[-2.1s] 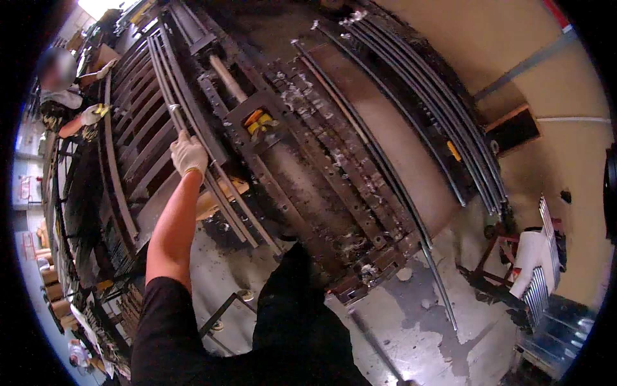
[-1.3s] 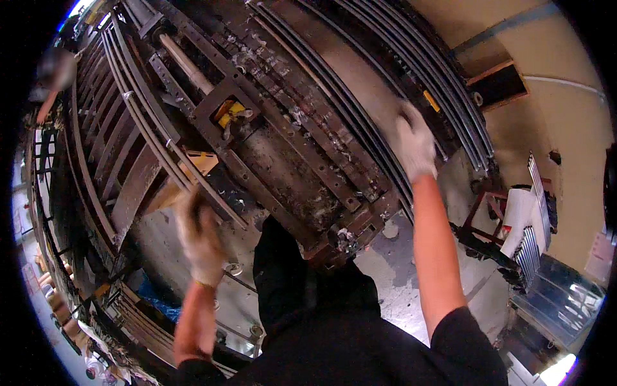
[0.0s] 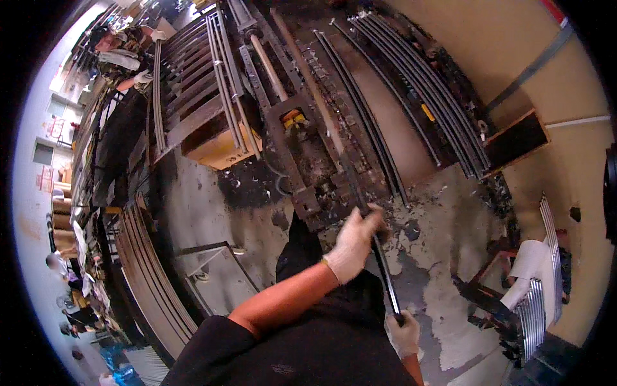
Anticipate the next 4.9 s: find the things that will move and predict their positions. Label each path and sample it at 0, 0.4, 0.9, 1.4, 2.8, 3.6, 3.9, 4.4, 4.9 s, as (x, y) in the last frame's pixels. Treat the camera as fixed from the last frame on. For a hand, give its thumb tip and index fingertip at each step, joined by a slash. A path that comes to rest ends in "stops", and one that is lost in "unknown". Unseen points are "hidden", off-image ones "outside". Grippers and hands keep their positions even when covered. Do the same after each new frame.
long steel mandrel rod: (316, 96) (302, 139) (323, 181) (324, 184) (312, 156) (303, 141) (304, 135) (299, 130) (292, 127)
black tube: (374, 236) (373, 279) (370, 287) (369, 285) (363, 269) (361, 265) (362, 263) (360, 261) (358, 258)
left hand: (381, 216)/(381, 215) (370, 246)/(369, 250) (366, 253)/(363, 257) (367, 257)/(363, 259) (369, 255)/(361, 257) (370, 258)/(366, 257) (372, 266)/(365, 258) (359, 274)/(367, 258) (364, 271)/(361, 254)
right hand: (388, 318)/(393, 320) (391, 332)/(397, 329) (386, 337)/(390, 333) (384, 337)/(390, 334) (375, 316)/(382, 316) (372, 309)/(379, 307) (372, 309)/(380, 306) (373, 308)/(380, 307) (369, 305)/(376, 299)

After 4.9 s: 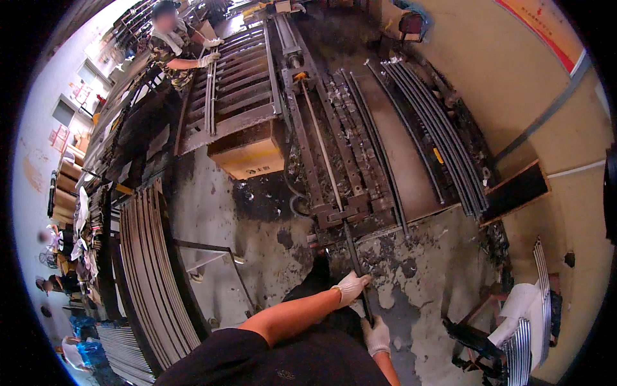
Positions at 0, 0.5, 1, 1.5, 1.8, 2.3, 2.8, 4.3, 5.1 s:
long steel mandrel rod: (323, 150) (329, 151) (332, 156) (329, 187) (318, 176) (266, 79) (268, 91) stops
black tube: (360, 278) (361, 276) (357, 287) (370, 370) (341, 318) (276, 182) (290, 247) (395, 135) hidden
left hand: (362, 293)/(363, 278) (371, 280)/(364, 279) (356, 251)/(360, 258) (358, 242)/(357, 246) (349, 218)/(348, 225) (270, 102)/(268, 110) (275, 103)/(268, 109) (256, 248)/(255, 252) (260, 265)/(261, 268)
right hand: (364, 320)/(371, 317) (363, 316)/(371, 313) (357, 312)/(364, 313) outside outside (277, 224)/(290, 230) (295, 282)/(303, 286) (393, 167)/(413, 153) (410, 199)/(421, 184)

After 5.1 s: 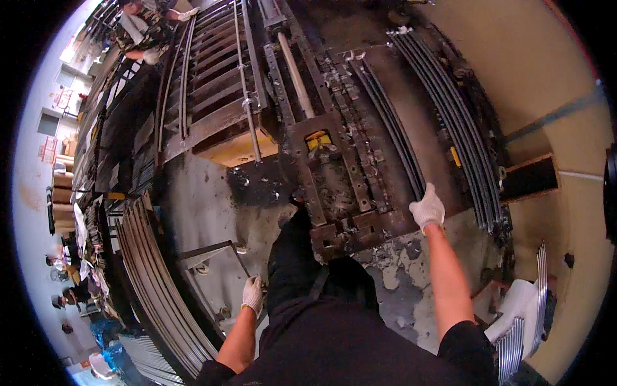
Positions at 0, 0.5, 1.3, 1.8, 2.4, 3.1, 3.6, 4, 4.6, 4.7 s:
bundle of black tubes: (397, 135) (399, 237) (414, 345) (461, 369) (501, 363) (506, 352) stops
bundle of black-wrapped steel rods: (541, 288) (541, 288) (541, 288) (541, 288) (541, 288) (541, 288) (541, 288) (522, 316) stops
left hand: (261, 276)/(262, 277) (266, 270)/(267, 270) (332, 303)/(336, 297) (448, 367)/(450, 363) (523, 353)/(532, 344) (516, 345)/(522, 336) (520, 340)/(529, 331) (530, 329)/(544, 316) stops
right hand: (418, 206)/(430, 186) (388, 329)/(403, 321) outside outside outside/(510, 381) (523, 362)/(526, 358) (538, 353)/(535, 356) (530, 359)/(534, 350) stops

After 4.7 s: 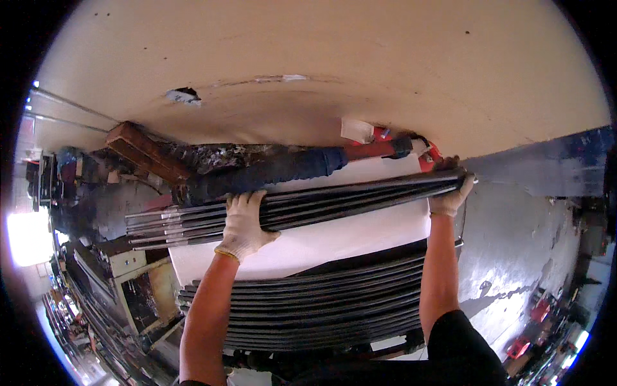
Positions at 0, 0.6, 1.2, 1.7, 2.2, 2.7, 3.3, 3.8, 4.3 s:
bundle of black-wrapped steel rods: (304, 206) (293, 220) (255, 266) (188, 315) (159, 341) (163, 348) (139, 312) (126, 309) (130, 308)
left hand: (276, 235)/(261, 191) (280, 243)/(269, 208) (199, 261)/(213, 239) (186, 311)/(192, 306) (154, 356)/(158, 351) (160, 350)/(162, 348) (140, 325)/(143, 323) (135, 322)/(137, 319) (135, 323)/(143, 318)
right hand: (474, 175)/(457, 158) (464, 178)/(454, 174) (498, 273)/(495, 258) outside/(438, 385) outside outside (212, 358)/(211, 353) (157, 341)/(163, 335) (150, 344)/(156, 343)

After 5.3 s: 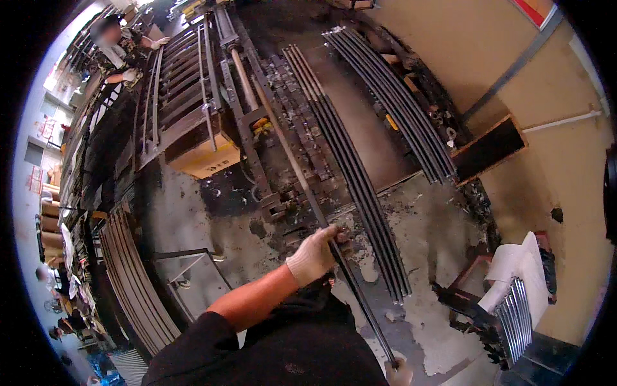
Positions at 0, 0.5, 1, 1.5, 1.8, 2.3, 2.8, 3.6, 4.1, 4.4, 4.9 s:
black-wrapped steel rod: (323, 224) (315, 234) (318, 246) (320, 253) (313, 252) (320, 250) (323, 252) (332, 267) (328, 257) (332, 258) (329, 254)
left hand: (340, 236)/(346, 238) (335, 261)/(334, 259) (331, 258)/(334, 257) (328, 257)/(329, 265) (322, 261)/(322, 266) (331, 257)/(331, 262) (317, 249)/(310, 243) (284, 208)/(287, 198) (319, 258)/(314, 251) (344, 263)/(344, 268) (339, 272)/(342, 268)
right hand: (385, 359)/(391, 360) (364, 342)/(370, 339) (358, 345)/(366, 340) (354, 343)/(362, 337) (345, 341)/(351, 335) (359, 342)/(366, 337) (360, 344)/(367, 337) (367, 347)/(374, 342) (362, 336)/(368, 335) (369, 335)/(375, 334) (363, 336)/(369, 336)

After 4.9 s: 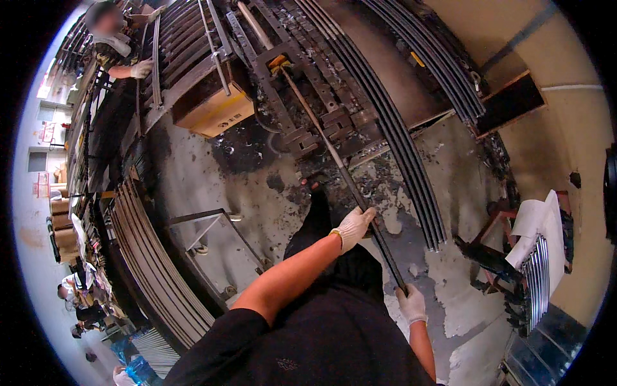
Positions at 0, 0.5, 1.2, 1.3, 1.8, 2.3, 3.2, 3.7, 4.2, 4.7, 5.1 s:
black-wrapped steel rod: (359, 198) (352, 194) (345, 175) (345, 176) (343, 160) (340, 157) (344, 155) (333, 154) (327, 163) (310, 145) (230, 73)
left hand: (372, 215)/(374, 212) (366, 222)/(369, 217) (372, 212)/(369, 220) (371, 212)/(370, 220) (374, 223)/(373, 216) (372, 218)/(370, 216) (372, 217)/(370, 211) (360, 229)/(367, 206) (357, 191)/(360, 197) (348, 194)/(352, 209) (235, 59)/(238, 71)
right hand: (396, 290)/(401, 290) (385, 282)/(393, 286) (380, 270)/(388, 270) (380, 269)/(387, 270) (381, 271)/(389, 273) (377, 260)/(385, 260) (376, 257)/(384, 252) (374, 257)/(381, 251) (399, 322)/(405, 324) (402, 338)/(407, 343) (293, 202)/(305, 204)

